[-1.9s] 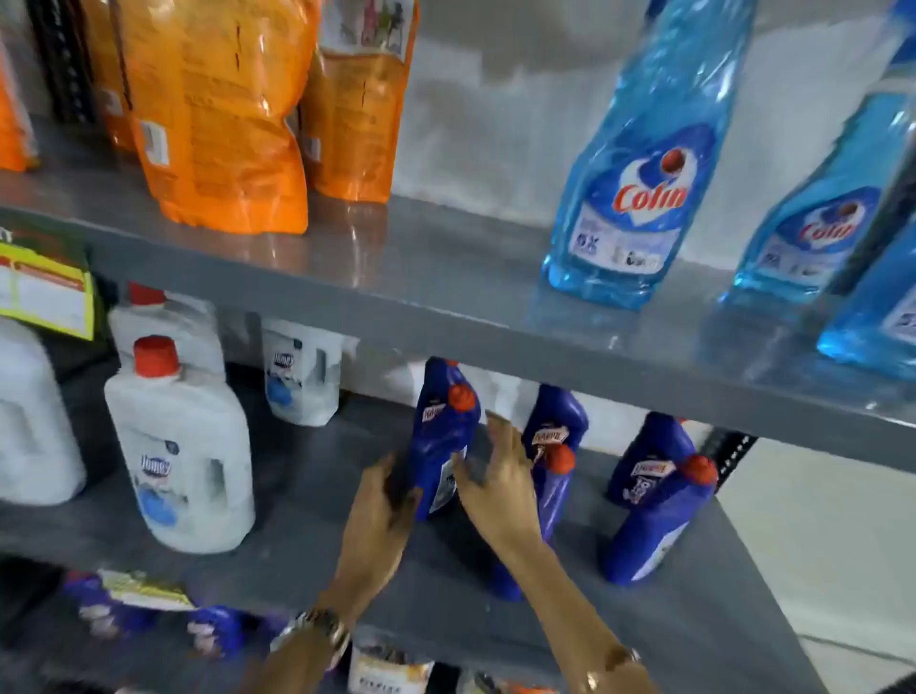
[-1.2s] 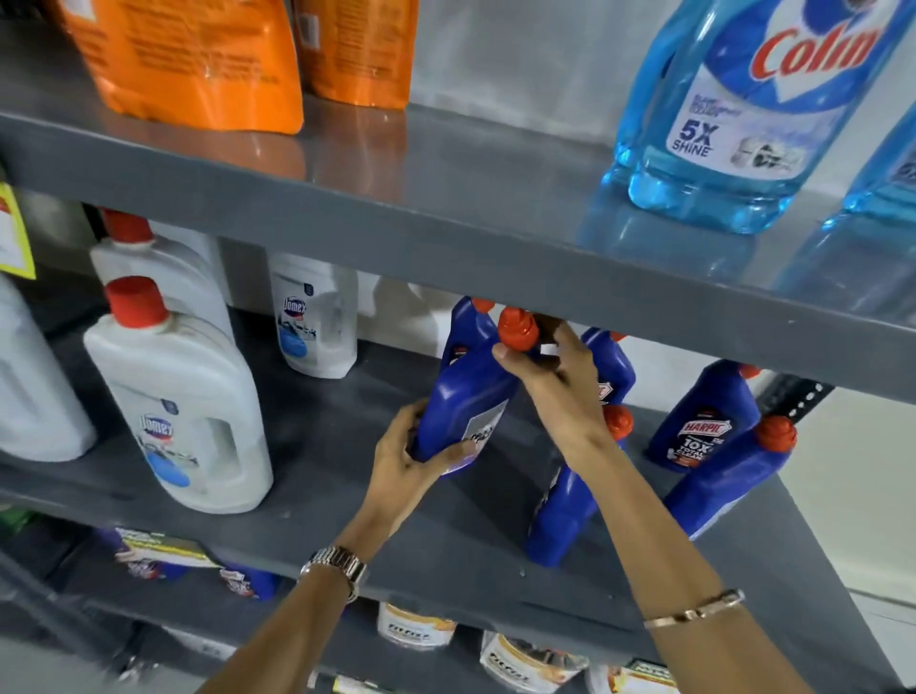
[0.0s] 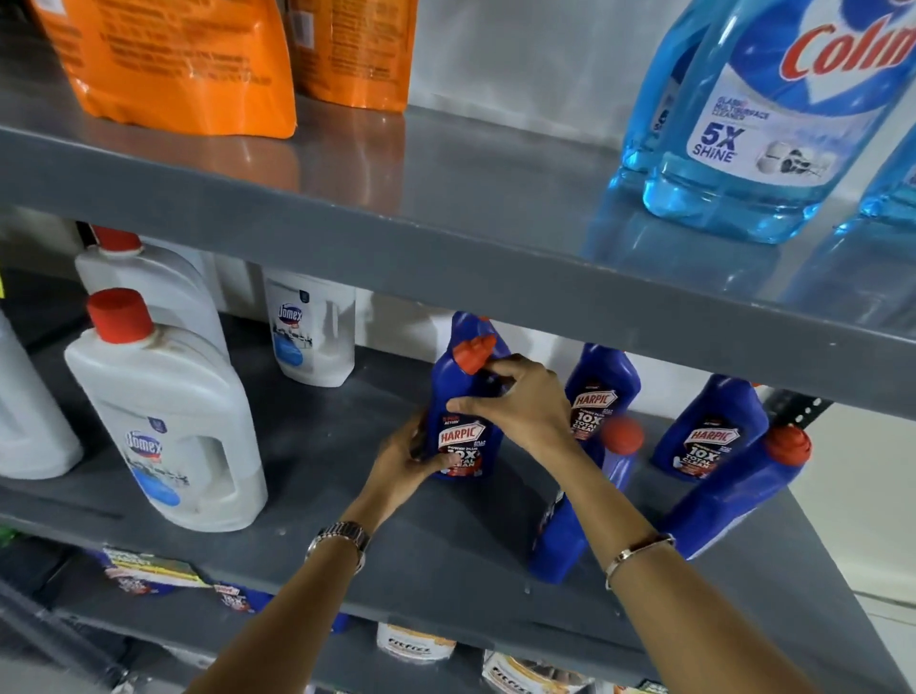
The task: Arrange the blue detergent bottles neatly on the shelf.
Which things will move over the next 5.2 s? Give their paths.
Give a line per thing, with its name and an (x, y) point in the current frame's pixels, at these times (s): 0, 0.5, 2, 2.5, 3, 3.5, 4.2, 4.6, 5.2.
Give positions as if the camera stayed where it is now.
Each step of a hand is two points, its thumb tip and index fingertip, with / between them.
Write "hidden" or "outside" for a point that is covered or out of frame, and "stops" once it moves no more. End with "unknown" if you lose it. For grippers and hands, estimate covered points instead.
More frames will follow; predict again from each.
blue Harpic bottle with red cap: (575, 508) (575, 508) (647, 466) (624, 487) (597, 498) stops
blue Harpic bottle with red cap: (730, 495) (730, 495) (730, 495) (730, 495) (730, 495) (730, 495) (823, 515) (822, 519) (771, 514)
left hand: (457, 460)/(445, 416) (452, 464)/(429, 417) (655, 527)/(607, 461) (600, 533)/(580, 472) (586, 549)/(564, 489) (720, 600)/(707, 535) (815, 561)/(742, 502) (833, 601)/(751, 501) (737, 550)/(726, 503)
right hand: (444, 404)/(468, 369) (470, 400)/(506, 350) (659, 472)/(672, 436) (623, 461)/(649, 427) (582, 473)/(609, 436) (761, 477)/(809, 438) (871, 452)/(885, 420) (877, 494)/(860, 480) (767, 491)/(809, 461)

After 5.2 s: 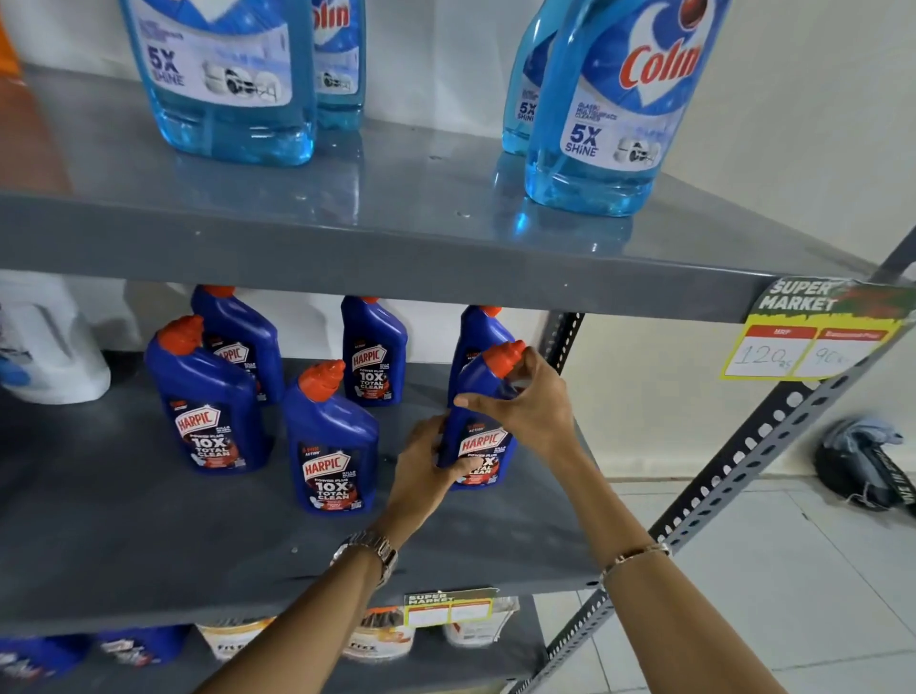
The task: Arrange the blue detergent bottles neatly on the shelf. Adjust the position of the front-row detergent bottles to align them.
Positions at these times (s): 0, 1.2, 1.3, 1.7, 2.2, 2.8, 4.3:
blue Harpic bottle with red cap: (209, 401) (200, 401) (201, 401) (181, 440) (154, 490) (161, 486) (161, 486)
blue Harpic bottle with red cap: (482, 421) (466, 432) stops
left hand: (476, 460)/(463, 422) (160, 387)/(191, 391) (160, 388)/(197, 397) (118, 431)/(178, 443) (88, 487)/(146, 490) (190, 588)/(201, 562) (409, 598)/(398, 559)
right hand: (453, 400)/(495, 367) (221, 363)/(220, 360) (218, 363)/(209, 375) (207, 400)/(194, 412) (186, 450)/(176, 458) (349, 491)/(371, 478) (475, 515)/(487, 502)

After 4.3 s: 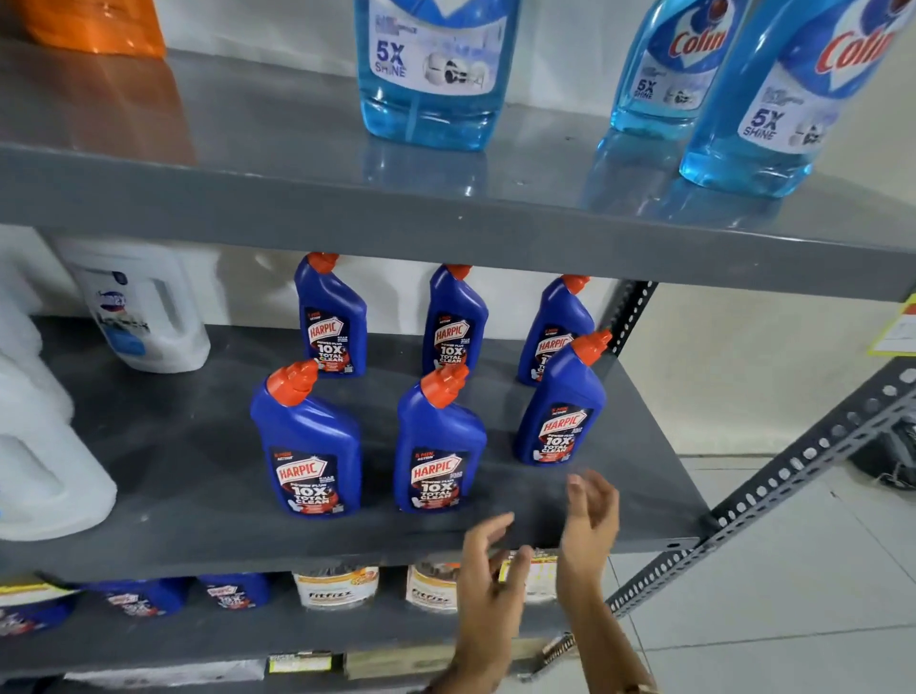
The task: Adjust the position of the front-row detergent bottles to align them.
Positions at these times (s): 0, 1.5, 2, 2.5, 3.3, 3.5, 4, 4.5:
blue Harpic bottle with red cap: (306, 445) (306, 445) (306, 445) (306, 445) (306, 445) (306, 445) (306, 445) (287, 444)
blue Harpic bottle with red cap: (438, 444) (438, 444) (438, 444) (420, 443) (461, 445) stops
blue Harpic bottle with red cap: (561, 405) (578, 444) (605, 443) (597, 448) stops
left hand: (525, 551)/(515, 517) (561, 479)/(544, 459) (588, 486)/(568, 461) (408, 490)/(359, 459) (441, 479)/(416, 457) (439, 480)/(415, 456) (293, 509)/(249, 483) (270, 477)/(250, 444)
right hand: (572, 480)/(582, 469) (572, 490)/(586, 459) (597, 495)/(624, 464) (436, 488)/(451, 445) (479, 481)/(489, 454) (478, 481)/(489, 452) (349, 515)/(368, 467) (305, 470)/(326, 442)

